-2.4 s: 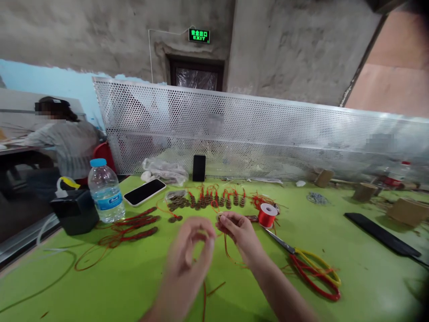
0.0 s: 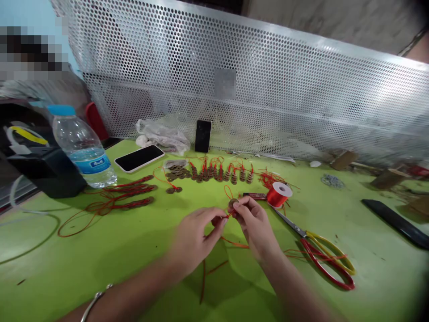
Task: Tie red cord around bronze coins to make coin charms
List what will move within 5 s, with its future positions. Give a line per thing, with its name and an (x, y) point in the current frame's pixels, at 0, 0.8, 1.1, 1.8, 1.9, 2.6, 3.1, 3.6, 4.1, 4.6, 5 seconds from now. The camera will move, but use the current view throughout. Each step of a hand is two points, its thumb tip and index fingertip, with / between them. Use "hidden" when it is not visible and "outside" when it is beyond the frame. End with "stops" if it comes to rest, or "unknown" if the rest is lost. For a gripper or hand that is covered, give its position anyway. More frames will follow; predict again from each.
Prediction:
bronze coin with red cord: (232, 207) (222, 215) (224, 213) (220, 215) (221, 216) (221, 218) (215, 212) (218, 215) (219, 219) (217, 217) (216, 213)
left hand: (224, 221)/(228, 222) (220, 215)/(225, 215) (216, 207)/(218, 199) (217, 211)/(219, 213) (218, 215)/(224, 220) (223, 214)/(222, 212) (214, 206)/(215, 207) (215, 210)/(216, 212) (216, 213)/(217, 216) (215, 208)/(215, 210) (215, 207)/(215, 210)
right hand: (233, 202)/(237, 206) (221, 216)/(225, 212) (224, 212)/(227, 211) (223, 220)/(222, 216) (223, 220)/(222, 216) (222, 220)/(221, 215) (227, 216)/(220, 212) (220, 220)/(217, 217) (221, 223)/(220, 223) (219, 218)/(222, 211) (222, 212)/(224, 216)

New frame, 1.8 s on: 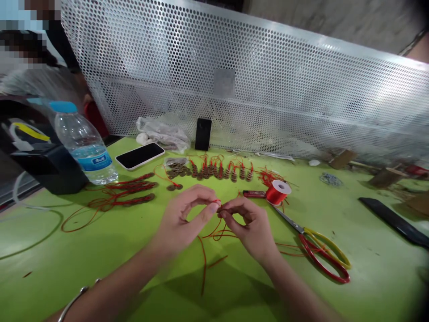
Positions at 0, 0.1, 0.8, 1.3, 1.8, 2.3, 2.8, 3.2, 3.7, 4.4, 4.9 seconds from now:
bronze coin with red cord: (220, 210) (222, 211) (221, 213) (215, 207) (218, 210) (219, 214) (217, 212) (217, 209) (223, 210) (226, 208) (234, 203)
left hand: (217, 206)/(219, 208) (218, 210)/(224, 215) (223, 209)/(222, 208) (214, 202)/(215, 203) (216, 206)/(216, 208) (216, 209)/(217, 212) (215, 204)/(216, 206) (215, 203)/(216, 206) (221, 208)/(222, 207) (225, 215)/(224, 207) (225, 213)/(218, 209)
right hand: (223, 215)/(222, 211) (223, 216)/(222, 211) (222, 216)/(221, 210) (227, 211)/(220, 207) (220, 216)/(218, 213) (221, 218)/(220, 219) (219, 213)/(222, 207) (222, 208)/(224, 212) (226, 204)/(226, 208) (232, 201)/(231, 205) (241, 200)/(240, 202)

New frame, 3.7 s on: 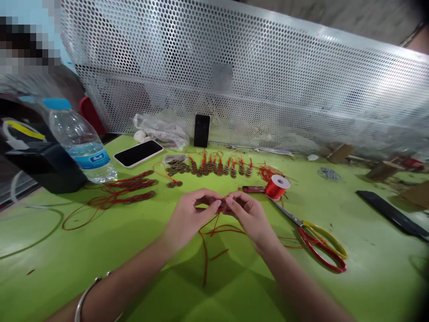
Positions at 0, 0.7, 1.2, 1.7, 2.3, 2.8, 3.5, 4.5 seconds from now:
bronze coin with red cord: (223, 206) (226, 203) (234, 198) (221, 205) (223, 205) (218, 201) (220, 202) (220, 196)
left hand: (221, 204)/(222, 202) (225, 210)/(224, 203) (224, 209)/(218, 204) (221, 201)/(212, 201) (222, 203)/(216, 201) (216, 199)/(215, 198) (218, 200)/(214, 199) (212, 198)/(211, 202)
right hand: (226, 199)/(226, 203) (232, 196)/(230, 200) (241, 195)/(239, 197) (226, 205)/(225, 204) (225, 204)/(224, 207) (222, 209)/(218, 205) (224, 209)/(222, 209) (233, 194)/(232, 197)

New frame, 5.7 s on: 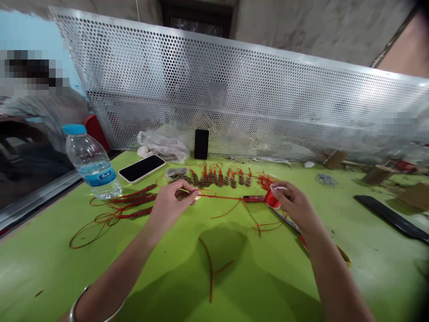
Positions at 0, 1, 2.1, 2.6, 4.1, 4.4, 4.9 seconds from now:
bronze coin with red cord: (209, 196) (218, 209) (219, 210) (219, 209) (222, 212) stops
left hand: (201, 192)/(195, 195) (220, 205)/(212, 206) (221, 206)/(214, 207) (220, 205)/(214, 204) (224, 210)/(220, 211) (224, 209)/(220, 207) (222, 207)/(218, 204)
right hand: (270, 192)/(271, 191) (228, 213)/(225, 214) (226, 212)/(222, 216) (230, 212)/(224, 214) (228, 217)/(224, 212) (231, 216)/(226, 215) (231, 216)/(227, 216)

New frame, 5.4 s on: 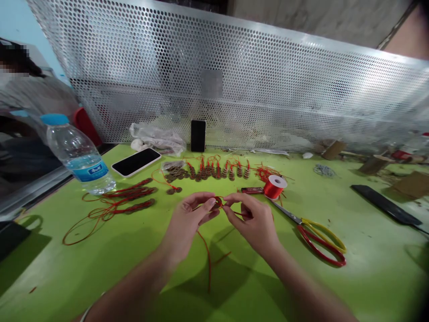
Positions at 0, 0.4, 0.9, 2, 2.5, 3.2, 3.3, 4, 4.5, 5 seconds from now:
right hand: (228, 209)/(224, 202) (227, 209)/(223, 209) (235, 210)/(225, 204) (226, 214)/(221, 216) (227, 212)/(222, 211) (225, 211)/(221, 210) (226, 211)/(221, 209) (227, 212)/(222, 208) (227, 214)/(222, 213) (225, 212)/(223, 214)

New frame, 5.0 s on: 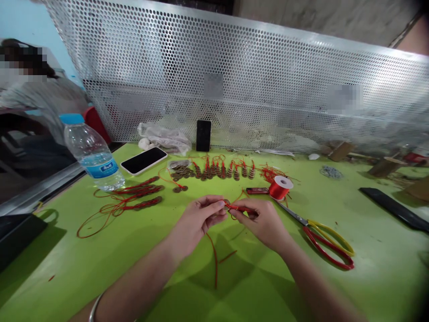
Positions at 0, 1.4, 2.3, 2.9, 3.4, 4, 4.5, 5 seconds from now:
left hand: (228, 204)/(223, 200) (230, 208)/(229, 203) (239, 220)/(234, 204) (235, 214)/(232, 203) (232, 210)/(231, 202) (234, 208)/(229, 202) (233, 205)/(224, 204) (232, 208)/(223, 210)
right hand: (232, 211)/(229, 213) (240, 214)/(234, 216) (248, 211)/(245, 219) (245, 210)/(242, 212) (237, 213)/(232, 203) (236, 212)/(231, 208) (234, 210)/(227, 204) (235, 213)/(224, 209)

